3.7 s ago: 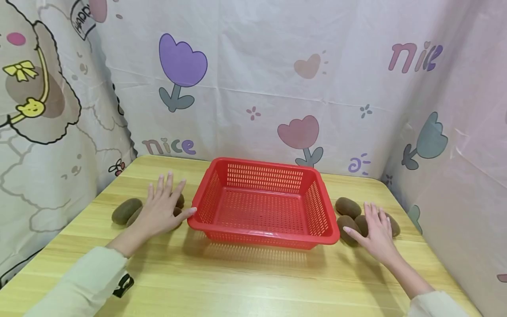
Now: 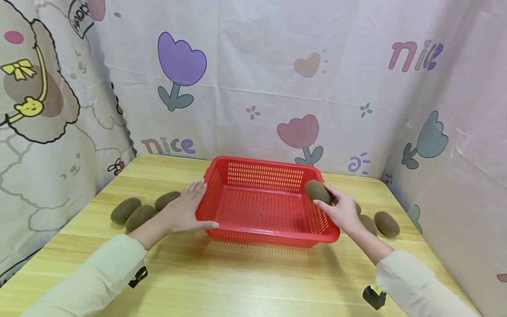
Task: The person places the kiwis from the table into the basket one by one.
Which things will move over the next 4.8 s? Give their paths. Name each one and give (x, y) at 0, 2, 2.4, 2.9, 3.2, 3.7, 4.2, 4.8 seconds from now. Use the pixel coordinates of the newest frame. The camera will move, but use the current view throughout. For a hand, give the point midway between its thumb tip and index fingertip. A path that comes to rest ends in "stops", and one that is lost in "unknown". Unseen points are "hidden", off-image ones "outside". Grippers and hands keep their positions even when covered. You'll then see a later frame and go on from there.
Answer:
brown kiwi: (318, 193) (284, 227) stops
right hand: (316, 193) (320, 191) (349, 196) (362, 218) (364, 222) (365, 226) (367, 227) (371, 220)

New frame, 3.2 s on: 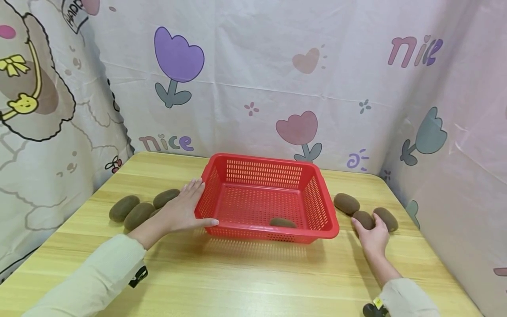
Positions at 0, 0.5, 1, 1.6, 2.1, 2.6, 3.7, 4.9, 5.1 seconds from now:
brown kiwi: (363, 220) (364, 220) (365, 221) (369, 217) (364, 209) (357, 196) (306, 186) (288, 209) (288, 210)
right hand: (363, 219) (364, 223) (366, 224) (369, 217) (363, 207) (356, 193) (301, 186) (283, 210) (284, 208)

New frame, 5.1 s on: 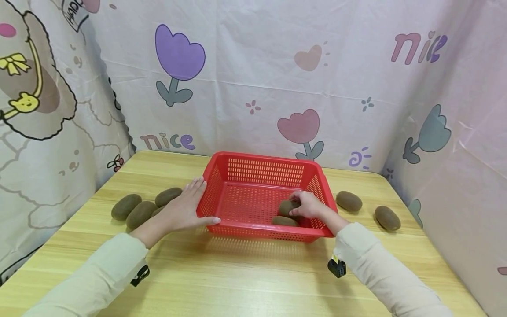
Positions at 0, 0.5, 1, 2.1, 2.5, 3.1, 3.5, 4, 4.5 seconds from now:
brown kiwi: (349, 202) (349, 202) (349, 202) (349, 202) (349, 201) (348, 202) (346, 200) (344, 194) (347, 189)
right hand: (285, 207) (297, 189) (319, 182) (346, 192) (348, 198) (349, 202) (347, 200) (345, 196) (348, 190)

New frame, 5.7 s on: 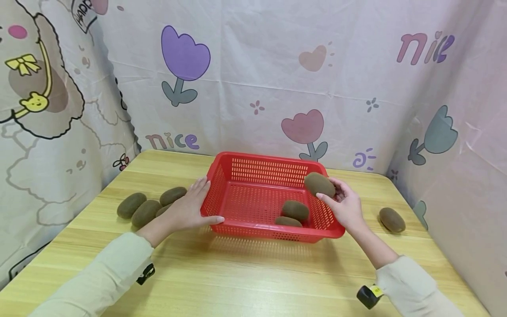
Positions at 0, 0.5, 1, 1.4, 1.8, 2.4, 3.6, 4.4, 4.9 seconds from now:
brown kiwi: (319, 186) (294, 193) (276, 198) (263, 207) (255, 215) (254, 218) stops
right hand: (319, 187) (292, 195) (272, 200) (260, 208) (251, 216) (252, 218) (299, 191) (336, 189) (354, 193)

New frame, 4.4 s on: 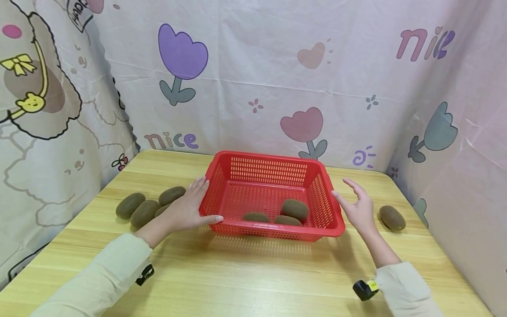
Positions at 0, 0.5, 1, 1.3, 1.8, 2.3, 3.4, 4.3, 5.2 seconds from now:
brown kiwi: (392, 218) (392, 218) (392, 218) (392, 218) (392, 218) (393, 218) (385, 217) (373, 206) (353, 190)
right hand: (336, 187) (354, 191) (372, 195) (384, 199) (401, 210) (398, 218) (386, 218) (372, 208) (352, 192)

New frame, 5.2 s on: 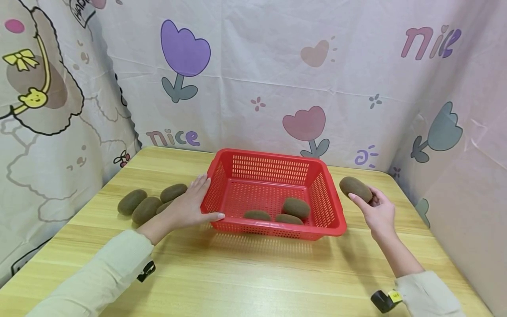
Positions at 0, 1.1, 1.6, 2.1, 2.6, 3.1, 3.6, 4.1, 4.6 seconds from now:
brown kiwi: (356, 190) (314, 181) (286, 183) (268, 191) (265, 202) (264, 204) stops
right hand: (354, 191) (312, 180) (282, 183) (262, 192) (260, 202) (261, 201) (270, 189) (303, 191) (323, 203)

